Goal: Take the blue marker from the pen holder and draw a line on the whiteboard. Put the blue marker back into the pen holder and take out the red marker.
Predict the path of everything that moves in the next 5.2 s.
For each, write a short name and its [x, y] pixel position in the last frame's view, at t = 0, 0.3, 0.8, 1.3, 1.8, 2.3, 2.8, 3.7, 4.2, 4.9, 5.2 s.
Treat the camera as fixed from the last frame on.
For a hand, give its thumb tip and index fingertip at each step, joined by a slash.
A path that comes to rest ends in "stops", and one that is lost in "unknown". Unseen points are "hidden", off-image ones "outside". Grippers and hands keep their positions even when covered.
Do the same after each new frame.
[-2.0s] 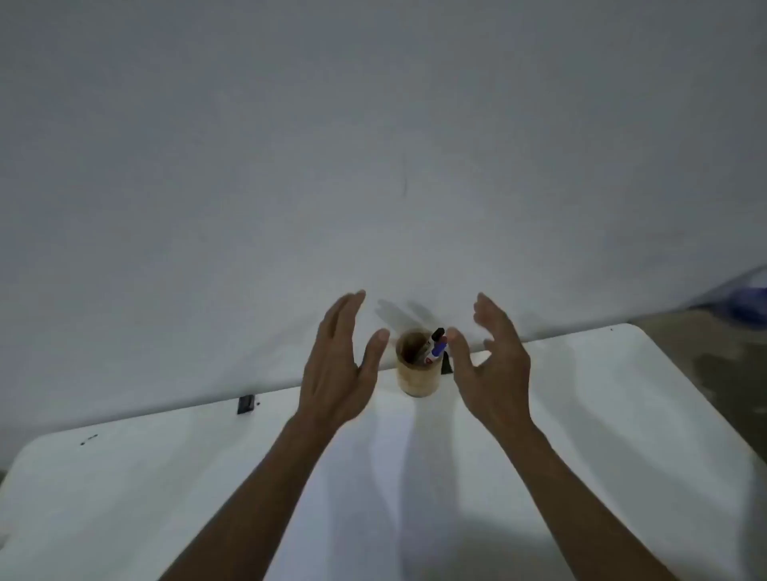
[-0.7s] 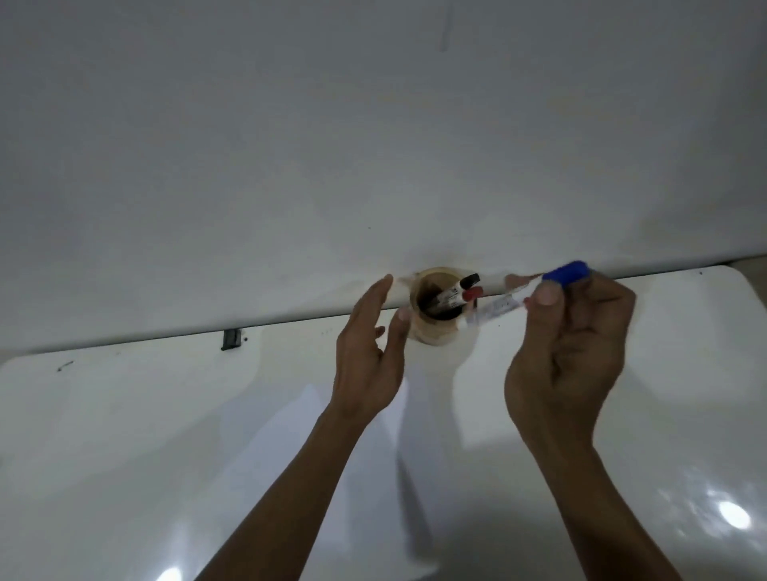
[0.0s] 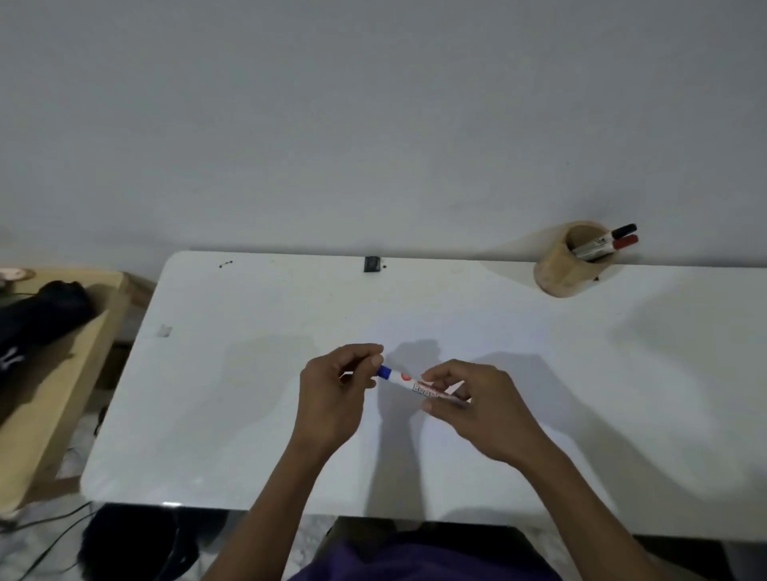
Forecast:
blue marker with white barrel: [416, 386] [410, 375] [426, 336] [455, 319] [430, 316] [421, 319] [414, 315] [412, 318] [427, 292] [420, 327] [379, 352]
blue marker cap: [382, 373] [358, 375] [367, 354] [327, 319] [329, 316] [329, 316] [329, 316] [329, 316] [329, 316] [317, 321] [316, 343]
left hand: [373, 360]/[382, 352] [366, 382]/[370, 375] [361, 359]/[367, 357] [328, 320]/[325, 322] [353, 348]/[334, 333] [378, 384]/[368, 346] [377, 384]/[368, 347] [378, 383]/[368, 346] [372, 372]/[358, 342] [327, 319]/[331, 324] [311, 338]/[328, 343]
right hand: [422, 405]/[422, 386] [415, 377]/[430, 362] [428, 331]/[425, 333] [451, 316]/[451, 317] [407, 319]/[421, 314] [399, 321]/[407, 318] [392, 317]/[400, 316] [389, 320]/[398, 319] [405, 296]/[421, 287] [410, 325]/[417, 325] [368, 348]/[378, 352]

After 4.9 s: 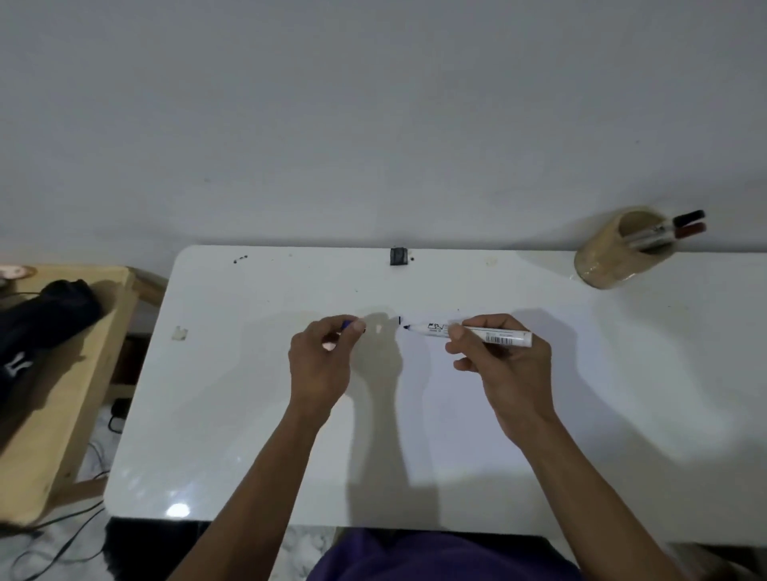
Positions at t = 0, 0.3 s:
blue marker with white barrel: [470, 333] [432, 364]
blue marker cap: [348, 323] [353, 352]
left hand: [358, 321]/[362, 325] [347, 347]/[366, 351]
right hand: [456, 330]/[465, 330] [417, 359]/[426, 363]

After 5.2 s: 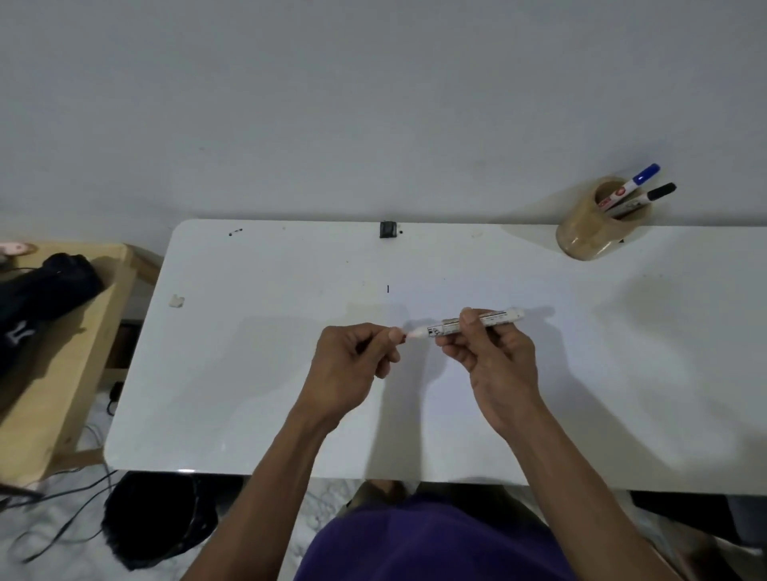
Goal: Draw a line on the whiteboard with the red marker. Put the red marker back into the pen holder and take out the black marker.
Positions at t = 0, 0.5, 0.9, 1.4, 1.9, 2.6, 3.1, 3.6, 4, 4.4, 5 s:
red marker with white barrel: [465, 323] [506, 291] [499, 302] [443, 278] [438, 280] [437, 282] [437, 284] [465, 246] [466, 280] [462, 278] [443, 343]
red marker cap: [399, 338] [369, 304] [352, 284] [352, 284] [352, 284] [352, 284] [352, 284] [352, 284] [352, 286] [370, 282] [375, 342]
left hand: [398, 331]/[401, 356] [351, 288]/[345, 291] [358, 285]/[332, 275] [400, 357]/[384, 320] [400, 357]/[383, 319] [400, 356]/[383, 318] [399, 356]/[383, 318] [397, 346]/[371, 311] [349, 296]/[346, 282] [363, 285]/[374, 287] [373, 341]/[387, 337]
right hand: [467, 313]/[456, 319] [504, 282]/[500, 287] [476, 303]/[491, 299] [420, 282]/[431, 282] [416, 282]/[428, 283] [414, 286]/[426, 288] [414, 287]/[427, 291] [439, 253]/[456, 244] [449, 289]/[462, 278] [459, 269]/[455, 273] [439, 331]/[436, 332]

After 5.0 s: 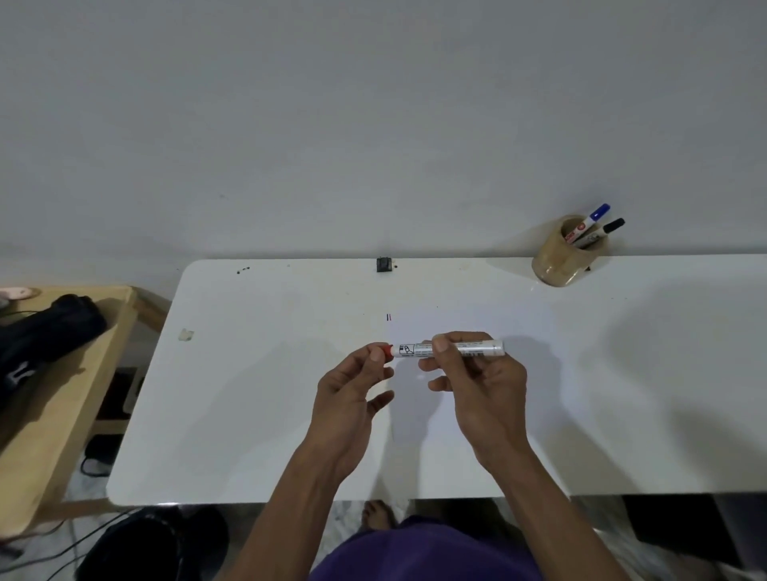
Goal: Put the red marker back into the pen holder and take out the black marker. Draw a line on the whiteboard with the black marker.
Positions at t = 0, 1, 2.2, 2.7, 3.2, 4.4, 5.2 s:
red marker with white barrel: [446, 350] [617, 262] [603, 220] [598, 222] hidden hidden hidden
red marker cap: [387, 351] [621, 239] [600, 206] [581, 236] stops
black marker with white barrel: [592, 237] [592, 237] hidden hidden [665, 214] [478, 364] [470, 316]
black marker cap: [614, 225] [614, 225] [614, 225] [617, 231] hidden [423, 378] [355, 310]
left hand: [383, 353]/[395, 351] [562, 258]/[547, 257] [599, 248]/[571, 221] [598, 247]/[591, 206] [601, 253]/[577, 223] [421, 383]/[428, 385] [360, 316]/[357, 314]
right hand: [442, 340]/[438, 342] [614, 254]/[643, 211] [606, 207]/[614, 193] [600, 228]/[613, 231] [726, 200]/[729, 209] [465, 360]/[457, 368] [456, 312]/[458, 310]

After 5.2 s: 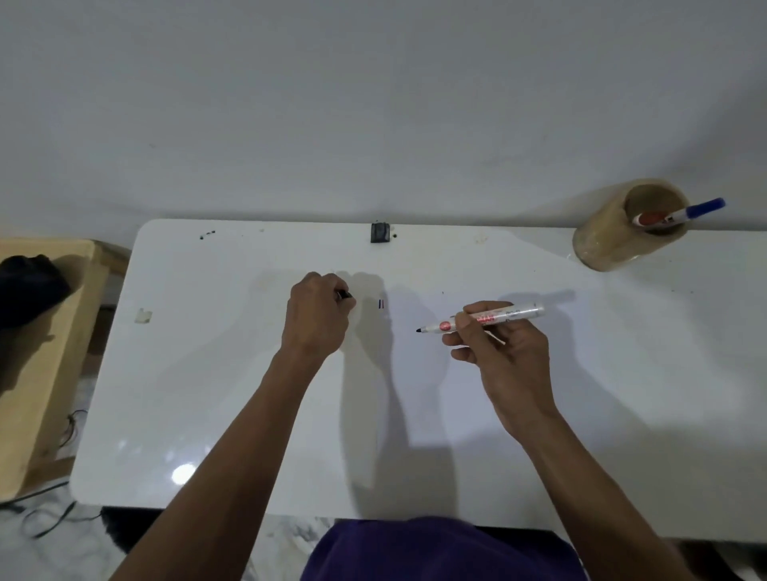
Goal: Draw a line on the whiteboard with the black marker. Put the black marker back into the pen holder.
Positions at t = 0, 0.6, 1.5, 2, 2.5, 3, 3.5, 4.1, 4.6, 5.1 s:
black marker with white barrel: [482, 319] [448, 303] [439, 301] [439, 305] [442, 296] [490, 291] [461, 347] [434, 435] [514, 401] outside
black marker cap: [340, 295] [346, 296] [346, 296] [346, 296] [346, 296] [346, 297] [353, 337] [353, 430] [472, 375] outside
left hand: [346, 301]/[343, 298] [394, 378]/[377, 340] [392, 376]/[376, 337] [391, 376]/[375, 337] [394, 378]/[378, 339] [355, 300]/[341, 274] [344, 336]/[362, 337] [346, 427]/[368, 421] [460, 366]/[471, 374] [662, 257]/[615, 221]
right hand: [463, 318]/[466, 314] [416, 302]/[429, 305] [409, 297]/[421, 301] [409, 303]/[424, 307] [410, 296]/[425, 296] [459, 297]/[475, 284] [445, 338]/[445, 339] [413, 431]/[411, 428] [480, 401]/[498, 387] outside

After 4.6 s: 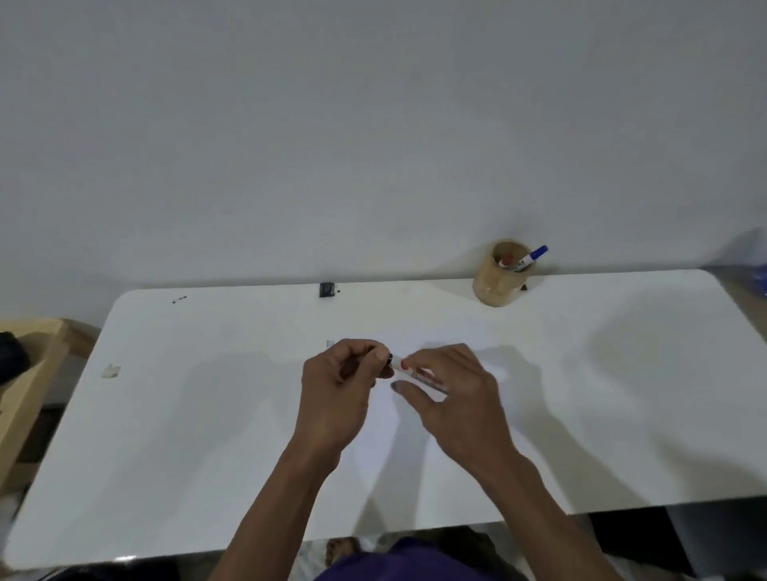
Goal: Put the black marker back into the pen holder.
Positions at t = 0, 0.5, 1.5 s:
black marker with white barrel: [419, 375] [578, 236] [530, 255]
black marker cap: [388, 359] [609, 210] [543, 238]
left hand: [378, 351]/[386, 356] [508, 277]/[479, 260] [529, 276]/[526, 235]
right hand: [399, 384]/[408, 367] [582, 229]/[618, 190] [536, 238]/[542, 228]

